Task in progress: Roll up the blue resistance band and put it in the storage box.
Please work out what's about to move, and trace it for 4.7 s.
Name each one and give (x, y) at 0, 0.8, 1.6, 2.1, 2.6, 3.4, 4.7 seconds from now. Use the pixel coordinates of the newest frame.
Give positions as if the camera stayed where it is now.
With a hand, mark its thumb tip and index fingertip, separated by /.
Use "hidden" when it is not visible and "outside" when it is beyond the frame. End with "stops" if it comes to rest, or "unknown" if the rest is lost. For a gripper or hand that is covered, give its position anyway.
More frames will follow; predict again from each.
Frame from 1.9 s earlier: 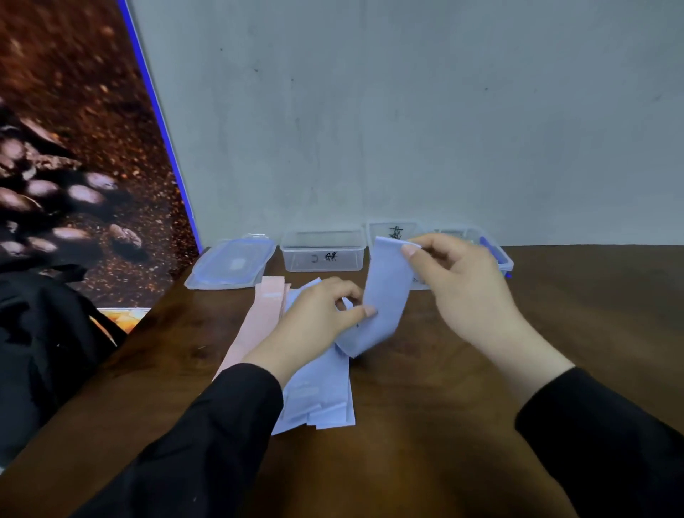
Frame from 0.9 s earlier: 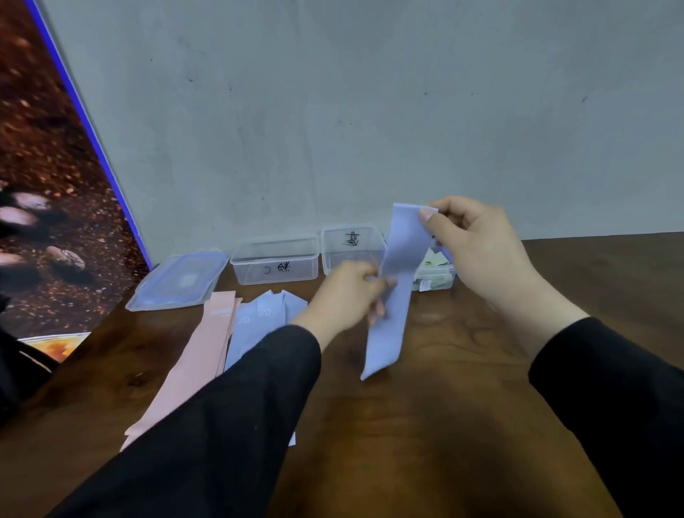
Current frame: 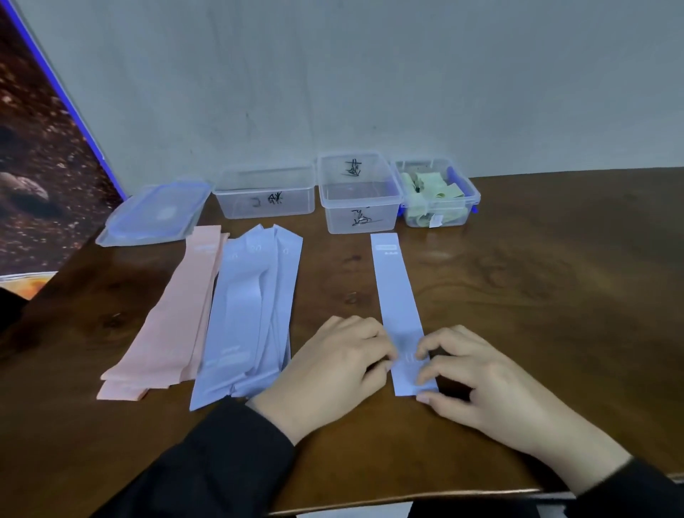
left hand: (390, 357)/(394, 360) (404, 374)/(393, 385) (402, 365)/(396, 374) (400, 362)/(396, 365) (400, 355)/(396, 360) (397, 352)/(396, 353) (394, 354)/(392, 344)
right hand: (420, 400)/(420, 393) (424, 378)/(417, 381) (418, 368)/(415, 373) (417, 369)/(408, 364) (416, 358)/(412, 359) (416, 364)/(411, 357) (418, 356)/(409, 349)

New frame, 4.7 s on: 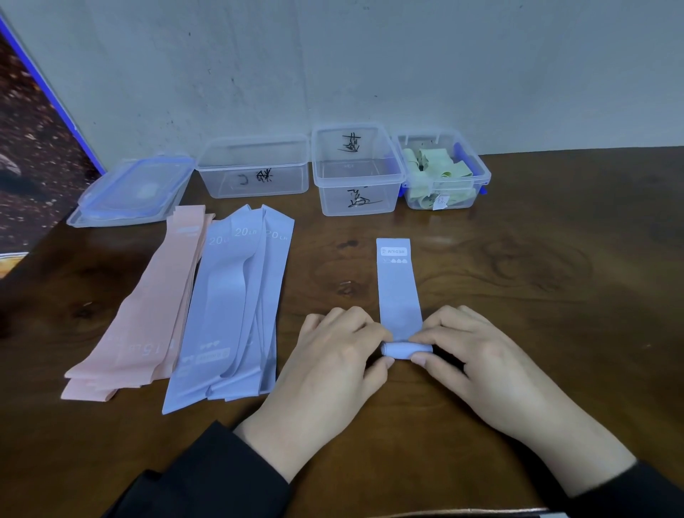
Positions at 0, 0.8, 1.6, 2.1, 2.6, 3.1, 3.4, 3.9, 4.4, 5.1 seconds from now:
blue resistance band: (400, 308) (400, 314) (399, 324) (399, 325) (400, 329) (399, 333) (400, 335) stops
left hand: (390, 353)/(389, 341) (390, 355)/(388, 339) (394, 357)/(391, 343) (392, 355)/(390, 335) (389, 355)/(389, 337) (388, 355)/(385, 338) (389, 349)/(388, 334) (392, 353)/(387, 331) (392, 352)/(388, 330) (388, 347)/(385, 323)
right hand: (416, 356)/(407, 347) (416, 358)/(405, 348) (414, 359)/(404, 347) (415, 360)/(409, 346) (415, 359)/(406, 343) (416, 357)/(405, 339) (415, 362)/(408, 341) (416, 356)/(407, 342) (416, 353)/(407, 338) (413, 353)/(401, 330)

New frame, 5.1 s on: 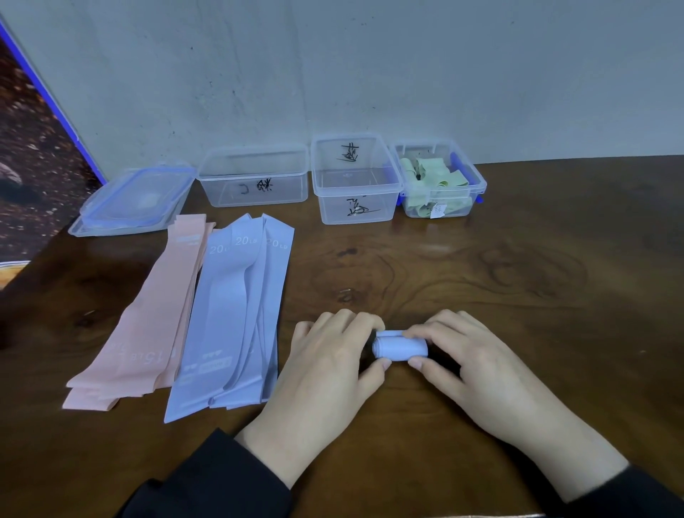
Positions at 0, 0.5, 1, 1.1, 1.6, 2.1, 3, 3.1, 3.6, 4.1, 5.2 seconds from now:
blue resistance band: (400, 347) (394, 337) (395, 298) (402, 298) (401, 305) (400, 262) (348, 225) (344, 223) (329, 212) stops
blue resistance band: (221, 309) (221, 309) (221, 309) (221, 309) (221, 309) (221, 309) (221, 309) (221, 309) (221, 309) (221, 309) (239, 258)
left hand: (387, 354)/(385, 331) (388, 337)/(381, 319) (394, 302)/(390, 261) (399, 307)/(400, 276) (397, 311)/(399, 273) (394, 242)/(395, 246) (318, 223)/(307, 184) (322, 226)/(313, 190) (329, 232)/(317, 206) (301, 211)/(311, 216) (234, 184)/(233, 210)
right hand: (413, 360)/(400, 338) (403, 342)/(388, 323) (396, 317)/(387, 294) (397, 319)/(391, 298) (399, 319)/(390, 305) (413, 259)/(390, 253) (334, 193)/(342, 188) (332, 197)/(344, 194) (330, 219)/(342, 218) (332, 161)/(344, 172) (257, 171)/(244, 163)

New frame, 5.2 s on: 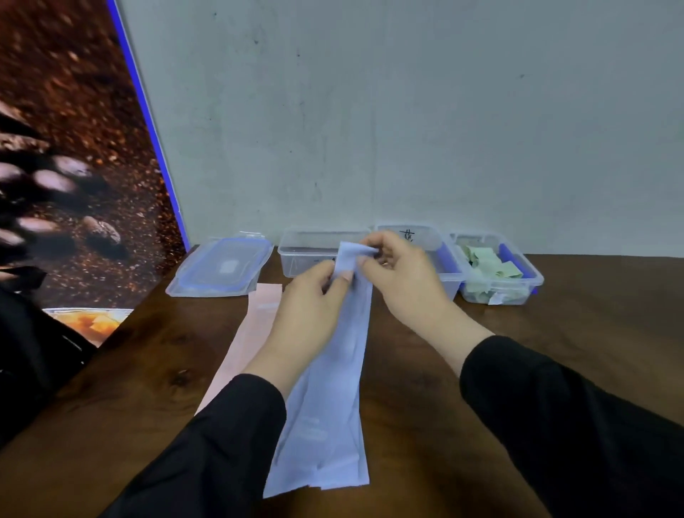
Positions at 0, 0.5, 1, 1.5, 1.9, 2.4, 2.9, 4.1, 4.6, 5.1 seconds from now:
blue resistance band: (344, 336) (466, 278) (485, 428) (460, 420) (464, 419) (462, 420) (462, 415) (462, 409) stops
left hand: (345, 271)/(340, 292) (470, 199)/(439, 239) (439, 342)/(426, 324) (446, 378)/(450, 349) (485, 484)/(464, 485) outside (464, 512)/outside (471, 501)/(459, 496) (469, 490)/(459, 493) (468, 483)/(467, 484)
right hand: (364, 261)/(358, 256) (453, 324)/(436, 310) (482, 401)/(486, 368) (484, 408)/(472, 391) (482, 415)/(476, 414) outside outside (488, 503)/(489, 505) (487, 508)/(486, 496) (490, 486)/(479, 480)

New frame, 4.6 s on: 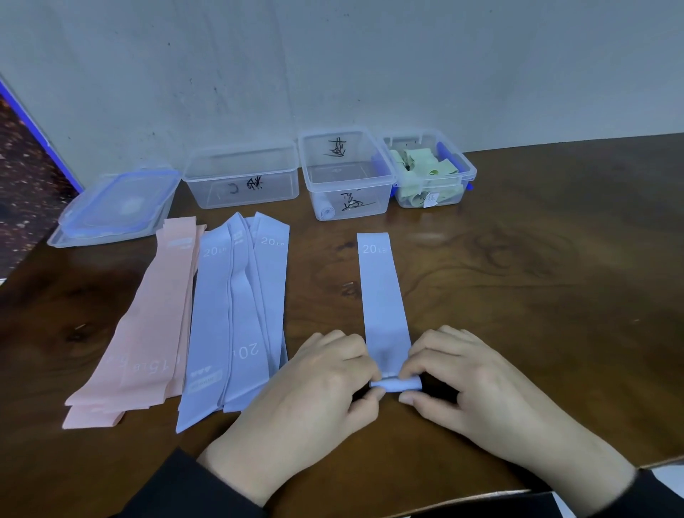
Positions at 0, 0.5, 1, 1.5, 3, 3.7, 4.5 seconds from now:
blue resistance band: (385, 312) (384, 312) (387, 314) (386, 312) (389, 335) (389, 336) (391, 344)
left hand: (383, 383)/(379, 387) (384, 377)/(387, 377) (385, 380)/(384, 373) (386, 373)/(385, 354) (387, 377)/(383, 361) (380, 369)/(382, 359) (380, 366)/(383, 353)
right hand: (403, 395)/(404, 385) (406, 376)/(399, 372) (407, 376)/(399, 372) (407, 375)/(394, 360) (405, 376)/(398, 367) (404, 380)/(400, 359) (405, 378)/(395, 350)

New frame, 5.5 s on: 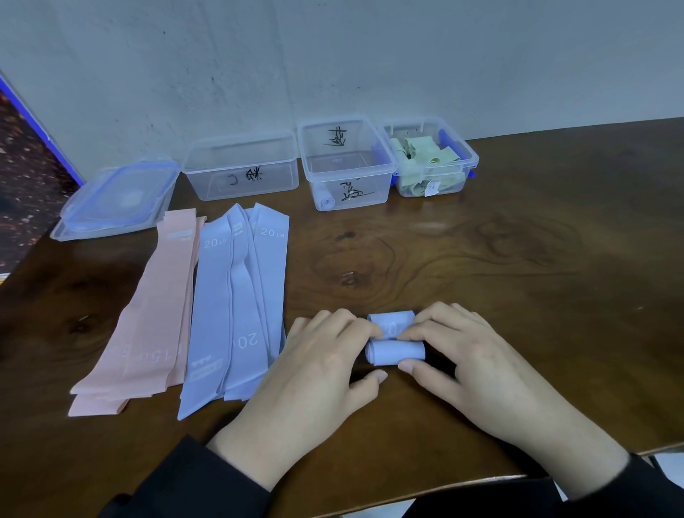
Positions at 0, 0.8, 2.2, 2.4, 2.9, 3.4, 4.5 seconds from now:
blue resistance band: (394, 347) (398, 338) (383, 279) (383, 277) (396, 241) (355, 135) (339, 189)
left hand: (384, 364)/(380, 339) (380, 353)/(386, 330) (379, 279)/(381, 233) (381, 267)/(386, 258) (400, 228)/(389, 235) (307, 187)/(295, 156) (322, 200)/(300, 152)
right hand: (404, 362)/(396, 343) (410, 343)/(398, 327) (382, 289)/(379, 277) (391, 280)/(377, 268) (407, 243)/(387, 236) (354, 136)/(359, 142) (319, 169)/(328, 171)

